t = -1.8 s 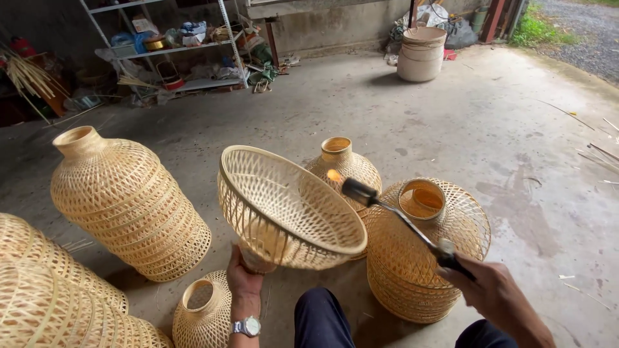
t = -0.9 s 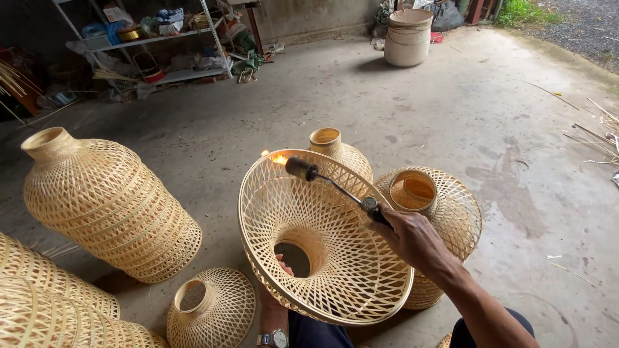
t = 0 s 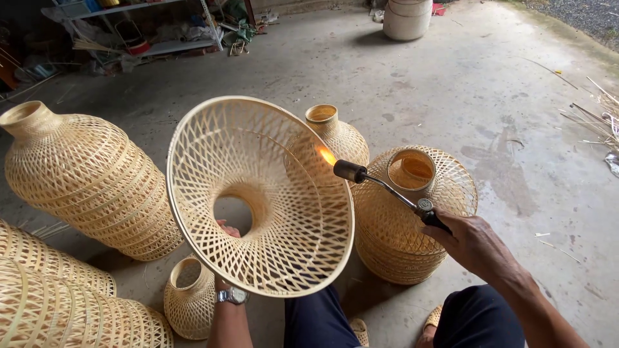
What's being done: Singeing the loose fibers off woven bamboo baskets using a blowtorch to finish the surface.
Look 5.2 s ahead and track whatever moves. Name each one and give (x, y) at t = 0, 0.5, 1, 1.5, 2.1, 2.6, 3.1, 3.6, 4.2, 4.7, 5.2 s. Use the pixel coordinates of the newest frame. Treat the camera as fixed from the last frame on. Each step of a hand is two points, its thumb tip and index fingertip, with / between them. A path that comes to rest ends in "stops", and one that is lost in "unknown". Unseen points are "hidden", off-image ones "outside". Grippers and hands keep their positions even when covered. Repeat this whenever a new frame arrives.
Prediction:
gas blowtorch with black nozzle: (399, 195) (402, 220) (395, 234) (381, 225) (377, 182) (403, 164) (397, 162) (358, 173) (350, 157) (347, 163) (357, 162)
woven bamboo basket with narrow neck: (256, 198) (229, 174) (230, 167) (277, 187) (319, 235) (331, 244) (347, 255) (318, 213) (301, 182) (298, 183) (290, 182)
left hand: (214, 230)/(222, 223) (180, 214)/(194, 210) (170, 207)/(177, 198) (215, 213)/(223, 206) (266, 251)/(278, 249) unknown
right hand: (425, 231)/(434, 227) (434, 251)/(439, 250) (434, 262)/(434, 264) (426, 253)/(432, 261) (406, 220)/(402, 217) (410, 214)/(427, 212) (415, 211)/(425, 202) (392, 214)/(389, 201) (375, 199)/(382, 175) (370, 203)/(379, 185) (378, 204)/(386, 187)

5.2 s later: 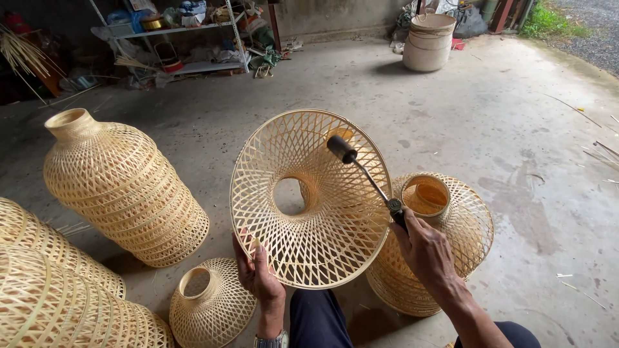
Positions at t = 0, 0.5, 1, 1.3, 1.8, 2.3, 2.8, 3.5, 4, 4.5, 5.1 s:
gas blowtorch with black nozzle: (373, 183) (383, 202) (381, 183) (374, 176) (382, 191) (373, 218) (423, 213) (422, 190) (389, 200) (376, 230) (403, 267)
woven bamboo basket with narrow neck: (308, 198) (288, 190) (285, 171) (294, 173) (289, 173) (305, 157) (351, 182) (366, 197) (373, 194) (365, 186) (339, 160)
left hand: (257, 248)/(235, 231) (245, 248)/(223, 232) (245, 238)/(222, 218) (249, 239)/(227, 218) (246, 236)/(228, 216) (234, 212)/(219, 190) (267, 201)/(259, 181) (285, 197)/(275, 176) (282, 199)/(273, 178) (279, 205)/(269, 185) (245, 212)/(229, 194)
right hand: (392, 225)/(400, 209) (403, 243)/(412, 226) (399, 226)/(407, 209) (389, 217)/(398, 197) (404, 233)/(413, 214) (405, 249)/(407, 230) (464, 254)/(467, 235) (455, 243)/(462, 209) (426, 249)/(428, 216) (417, 271)/(410, 246) (448, 309)/(445, 276)

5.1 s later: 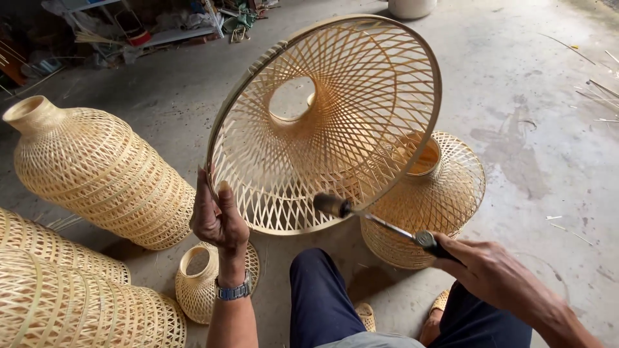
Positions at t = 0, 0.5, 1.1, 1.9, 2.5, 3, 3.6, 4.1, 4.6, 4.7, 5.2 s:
gas blowtorch with black nozzle: (392, 228) (400, 217) (380, 194) (445, 213) (401, 155) (411, 179) (401, 172) (365, 162) (374, 183) (367, 191) (366, 178)
woven bamboo basket with narrow neck: (319, 123) (320, 129) (341, 142) (331, 151) (346, 165) (341, 162) stops
left hand: (223, 187)/(203, 169) (242, 194)/(226, 178) (259, 193)/(241, 178) (259, 193)/(244, 180) (263, 198)/(251, 182) (264, 199)/(251, 182) (258, 203)/(246, 188) (267, 204)/(254, 188) (262, 204)/(247, 188) stops
right hand: (437, 265)/(434, 233) (432, 258)/(432, 228) (415, 232)/(419, 203) (470, 261)/(484, 247) (424, 208)/(436, 181) (437, 225)/(441, 209) (428, 221)/(437, 194) (394, 205)/(401, 175) (406, 216)/(411, 213) (399, 222)/(399, 215) (405, 216)/(398, 209)

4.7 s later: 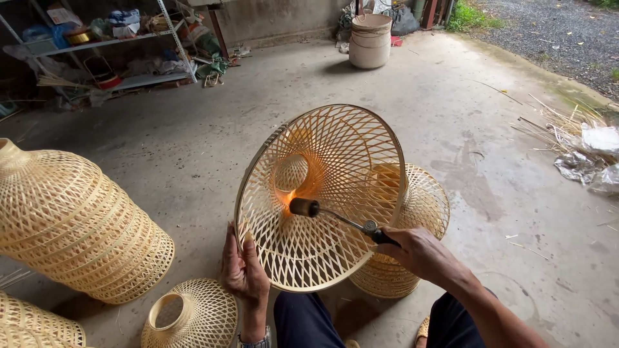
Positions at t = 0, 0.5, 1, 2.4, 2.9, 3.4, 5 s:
gas blowtorch with black nozzle: (346, 221) (345, 210) (358, 187) (347, 186) (370, 244) (411, 164) (364, 219)
woven bamboo basket with narrow neck: (316, 195) (318, 195) (320, 197) (323, 199) (319, 187) (306, 201) (319, 263)
left hand: (247, 241)/(232, 225) (245, 242)/(228, 227) (243, 242)/(229, 227) (248, 228)/(235, 211) (240, 216)/(228, 198) (224, 232)/(214, 218) outside/(216, 346)
right hand: (378, 248)/(377, 242) (383, 242)/(376, 237) (388, 227)/(386, 209) (379, 227)/(378, 209) (407, 272)/(403, 259) (427, 221)/(433, 206) (394, 264)/(404, 258)

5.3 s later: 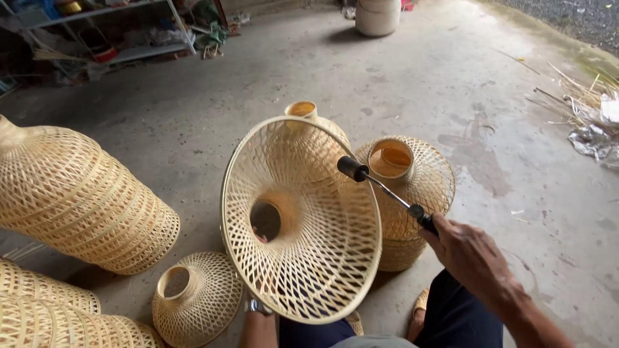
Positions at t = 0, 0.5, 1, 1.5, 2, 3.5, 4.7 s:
gas blowtorch with black nozzle: (391, 193) (385, 230) (372, 228) (358, 241) (321, 212) hidden hidden
woven bamboo basket with narrow neck: (295, 219) (275, 191) (276, 188) (281, 197) (308, 220) (182, 290) (177, 281)
left hand: (218, 248)/(228, 248) (201, 197)/(212, 204) (203, 203)/(215, 212) (215, 226)/(223, 230) (233, 207)/(239, 207) (181, 282)/(185, 282) (180, 278)/(180, 276)
right hand: (421, 233)/(437, 233) (422, 257)/(435, 250) (406, 254)/(405, 239) (397, 257)/(399, 251) (367, 232)/(365, 231) unknown

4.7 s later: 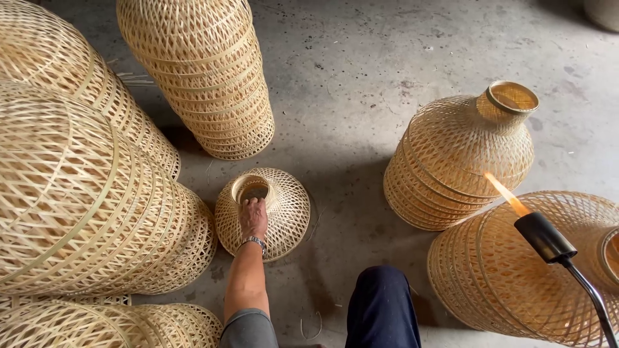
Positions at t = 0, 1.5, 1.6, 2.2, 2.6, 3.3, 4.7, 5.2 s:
woven bamboo basket with narrow neck: (262, 212) (307, 218) stops
woven bamboo basket with narrow neck: (575, 269) (575, 269) (575, 269) (575, 269) (575, 269) (575, 269) outside (515, 221)
left hand: (262, 203)/(262, 200) (341, 289)/(339, 274) (365, 275)/(363, 260) (393, 281)/(393, 269) (392, 283)/(392, 271) (398, 286)/(400, 276) outside (495, 226)/(489, 205)

